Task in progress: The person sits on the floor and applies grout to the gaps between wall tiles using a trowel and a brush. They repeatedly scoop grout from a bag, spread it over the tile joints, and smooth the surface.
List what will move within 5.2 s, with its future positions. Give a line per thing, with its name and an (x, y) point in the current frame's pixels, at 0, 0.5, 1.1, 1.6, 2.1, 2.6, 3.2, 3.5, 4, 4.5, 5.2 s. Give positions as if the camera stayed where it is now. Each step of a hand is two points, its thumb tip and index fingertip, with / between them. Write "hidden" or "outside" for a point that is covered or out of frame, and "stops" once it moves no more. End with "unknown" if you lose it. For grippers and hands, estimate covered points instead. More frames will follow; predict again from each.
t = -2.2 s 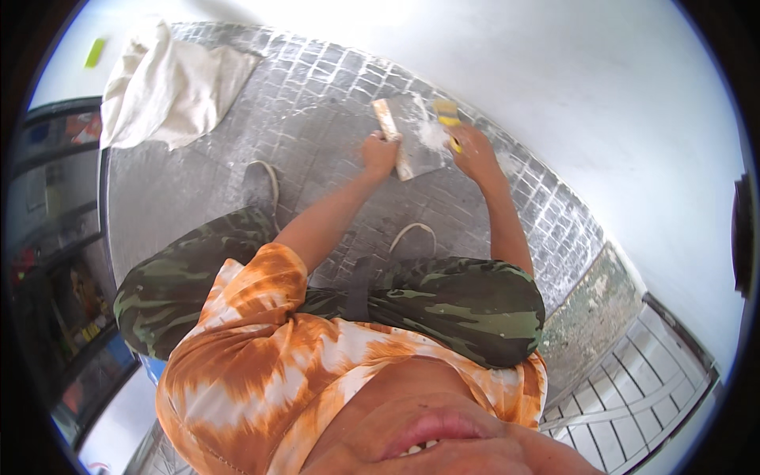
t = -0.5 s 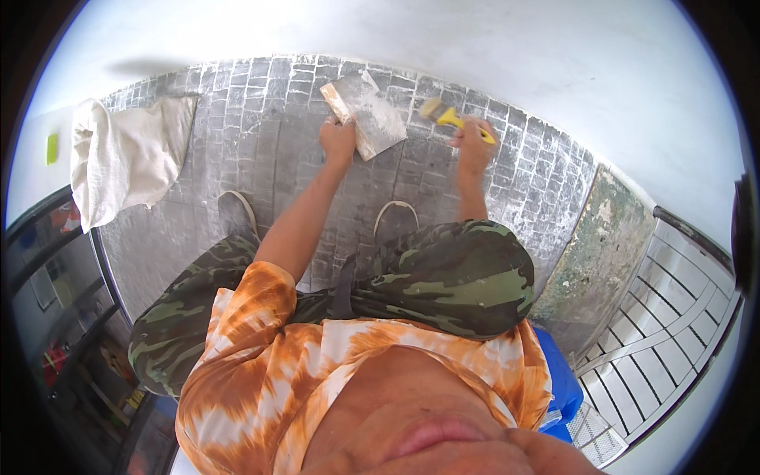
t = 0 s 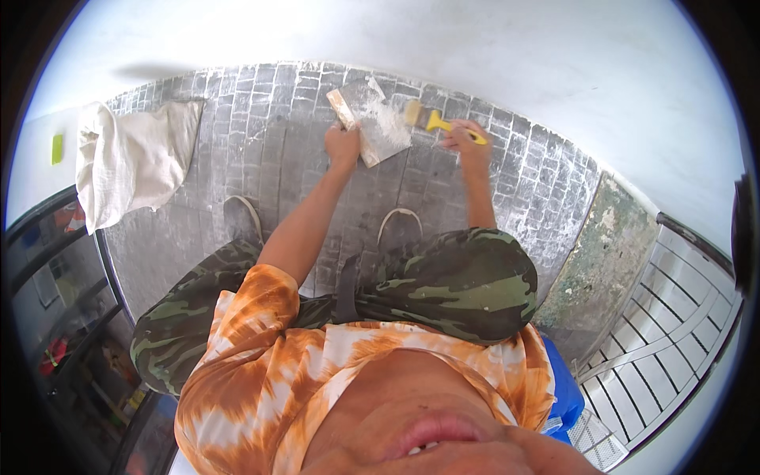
metal trowel with wooden handle: (370, 120) (370, 120) (362, 121) (357, 115) (350, 114) (87, 147) (79, 146) (64, 136) (239, 133) (343, 125) (345, 126)
yellow-handled paintbrush: (441, 123) (437, 137) (415, 123) (409, 109) (410, 113) (482, 132) (459, 102) (384, 130) (369, 82) (376, 106) (361, 124)
left hand: (359, 124)/(352, 123) (356, 124)/(349, 125) (350, 122)/(343, 123) (343, 116)/(333, 118) (338, 116)/(338, 117) (76, 160)/(79, 156) (89, 175)/(81, 173) (68, 143)/(60, 157) (224, 145)/(220, 141) (336, 130)/(333, 127) (339, 133)/(335, 130)
right hand: (457, 125)/(452, 124) (463, 137)/(457, 134) (430, 125)/(424, 121) (422, 110)/(414, 106) (424, 113)/(419, 109) (507, 130)/(500, 127) (472, 108)/(467, 99) (393, 135)/(391, 131) (374, 91)/(368, 85) (383, 115)/(385, 102) (372, 133)/(383, 123)

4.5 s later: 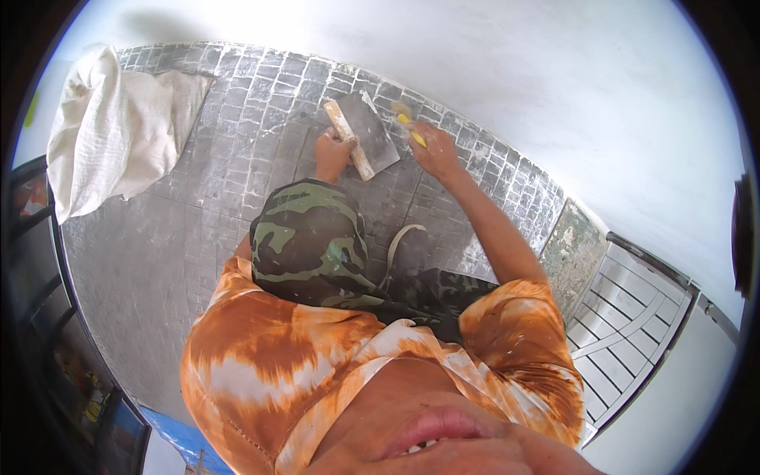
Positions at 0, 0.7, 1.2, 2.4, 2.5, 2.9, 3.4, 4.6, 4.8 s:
metal trowel with wooden handle: (362, 134) (363, 135) (359, 136) (332, 102) (332, 102) (324, 101) (310, 101) (278, 113) (270, 110)
yellow-handled paintbrush: (407, 123) (391, 139) (420, 139) (365, 85) (359, 83) (343, 74) (334, 74) (292, 100) (338, 73)
left hand: (356, 138)/(351, 134) (357, 141)/(350, 137) (350, 141)/(344, 137) (325, 106)/(320, 107) (324, 107)/(319, 107) (318, 105)/(314, 108) (305, 106)/(300, 108) (273, 121)/(270, 121) (262, 120)/(260, 114)
right hand: (413, 134)/(415, 122) (404, 149)/(412, 141) (396, 142)/(406, 139) (362, 92)/(365, 82) (360, 90)/(364, 79) (341, 81)/(343, 70) (328, 79)/(331, 71) (290, 102)/(298, 94) (345, 66)/(346, 67)

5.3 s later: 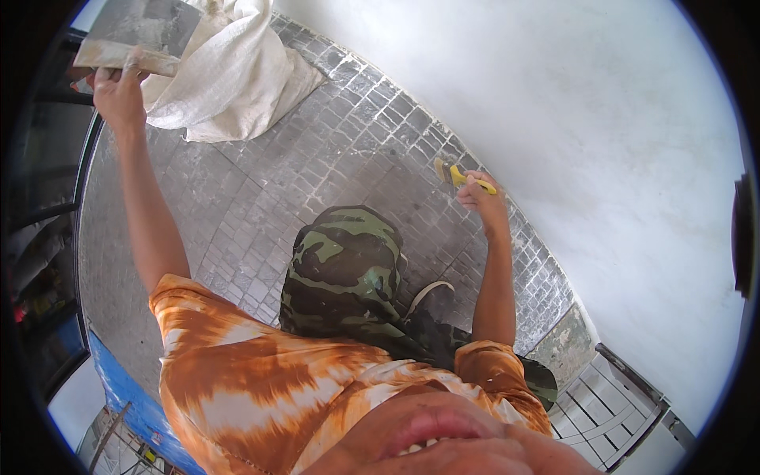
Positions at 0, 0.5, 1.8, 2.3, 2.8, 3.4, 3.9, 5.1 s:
metal trowel with wooden handle: (139, 36) (261, 70) (328, 60) (340, 58) (345, 77) (352, 77) (349, 91) (363, 111)
yellow-handled paintbrush: (461, 178) (442, 130) (457, 158) (450, 152) (449, 155) (403, 125) (441, 129) (455, 124)
left hand: (135, 53)/(128, 49) (257, 100)/(247, 93) (323, 68)/(320, 61) (330, 69)/(331, 60) (343, 74)/(338, 71) (346, 67)/(338, 68) (343, 80)/(335, 83) (361, 101)/(352, 104)
right hand: (471, 175)/(466, 175) (444, 128)/(447, 130) (473, 166)/(471, 163) (470, 160)/(467, 157) (470, 163)/(467, 160) (423, 128)/(421, 125) (461, 138)/(459, 136) (476, 134)/(473, 131)

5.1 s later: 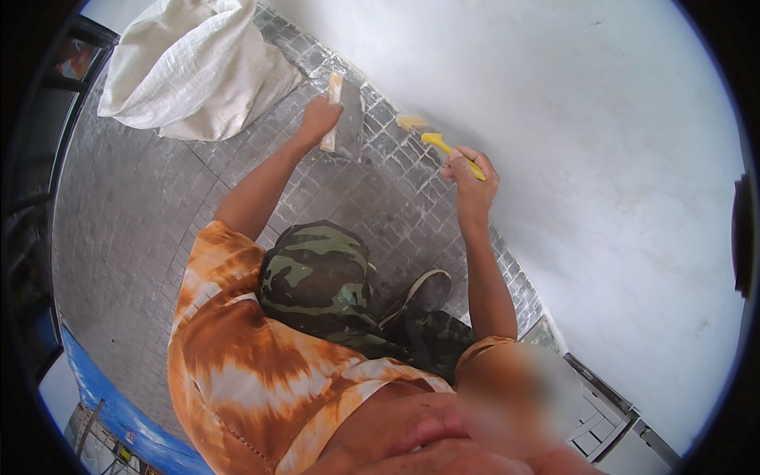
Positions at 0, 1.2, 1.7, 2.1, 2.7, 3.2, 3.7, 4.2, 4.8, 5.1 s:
metal trowel with wooden handle: (342, 116) (336, 118) (325, 130) (295, 165) (287, 187) (285, 180) (269, 184) (350, 167) (357, 164) (357, 164)
yellow-handled paintbrush: (437, 141) (437, 149) (360, 73) (337, 67) (385, 117) (343, 101) (401, 155) (409, 125) (380, 151) (385, 158)
left hand: (340, 105)/(331, 107) (328, 106)/(322, 101) (321, 118)/(313, 121) (280, 155)/(283, 155) (279, 186)/(281, 185) (270, 182)/(273, 182) (261, 180)/(263, 178) (342, 169)/(339, 163) (349, 163)/(345, 161) (348, 164)/(344, 162)
right hand: (458, 153)/(455, 149) (463, 159)/(460, 154) (371, 83)/(378, 76) (349, 73)/(352, 70) (375, 97)/(378, 94) (362, 104)/(363, 97) (396, 149)/(397, 145) (418, 126)/(425, 129) (394, 153)/(401, 157) (399, 159)/(406, 161)

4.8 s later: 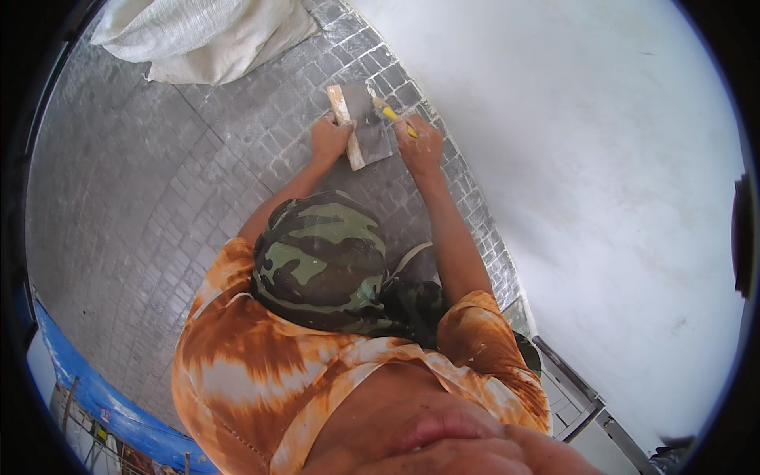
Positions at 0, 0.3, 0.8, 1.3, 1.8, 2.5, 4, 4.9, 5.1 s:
yellow-handled paintbrush: (391, 114) (395, 121) (409, 124) (425, 121) (428, 107) (421, 133) (398, 148) (392, 146) (409, 139)
right hand: (406, 118)/(412, 123) (410, 125)/(417, 128) (413, 131)/(419, 135) (415, 134)/(422, 135) (443, 109)/(441, 116) (427, 138)/(431, 141) (408, 156)/(415, 157) (402, 152)/(409, 152) (413, 147)/(419, 145)

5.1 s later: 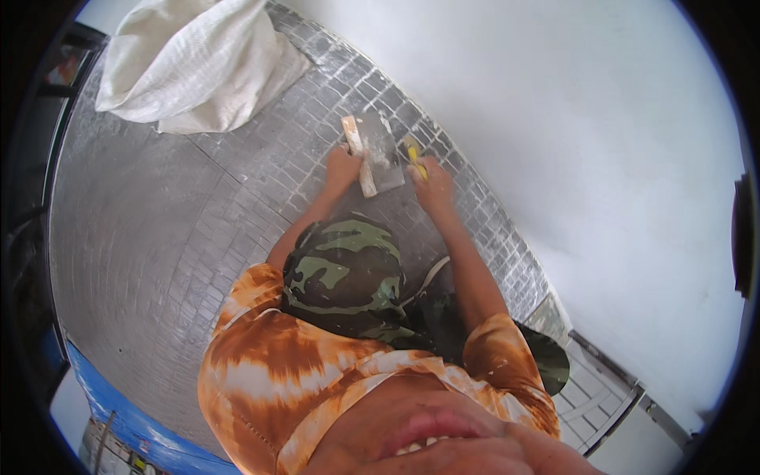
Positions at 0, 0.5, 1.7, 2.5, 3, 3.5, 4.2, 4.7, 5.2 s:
metal trowel with wooden handle: (374, 153) (138, 14) (598, 205) (512, 319) (520, 298) (549, 277) (550, 283) (528, 288) (519, 283)
yellow-handled paintbrush: (414, 157) (457, 150) (520, 299) (554, 340) (574, 330) (582, 404) hidden hidden hidden
weathered green board: (547, 321) (547, 321) (547, 321) (547, 321) (547, 367) (587, 391) hidden hidden hidden
left hand: (363, 153)/(356, 153) (123, 45)/(128, 46) (603, 207)/(612, 202) (531, 307)/(520, 307) (537, 287)/(529, 285) (564, 267)/(555, 267) (568, 277)/(557, 273) (546, 280)/(535, 276) (536, 274)/(525, 270)
right hand: (419, 163)/(424, 161) (475, 152)/(471, 153) (525, 302)/(521, 300) (557, 320)/(560, 316) (569, 331)/(570, 329) (583, 397)/(578, 395) unknown

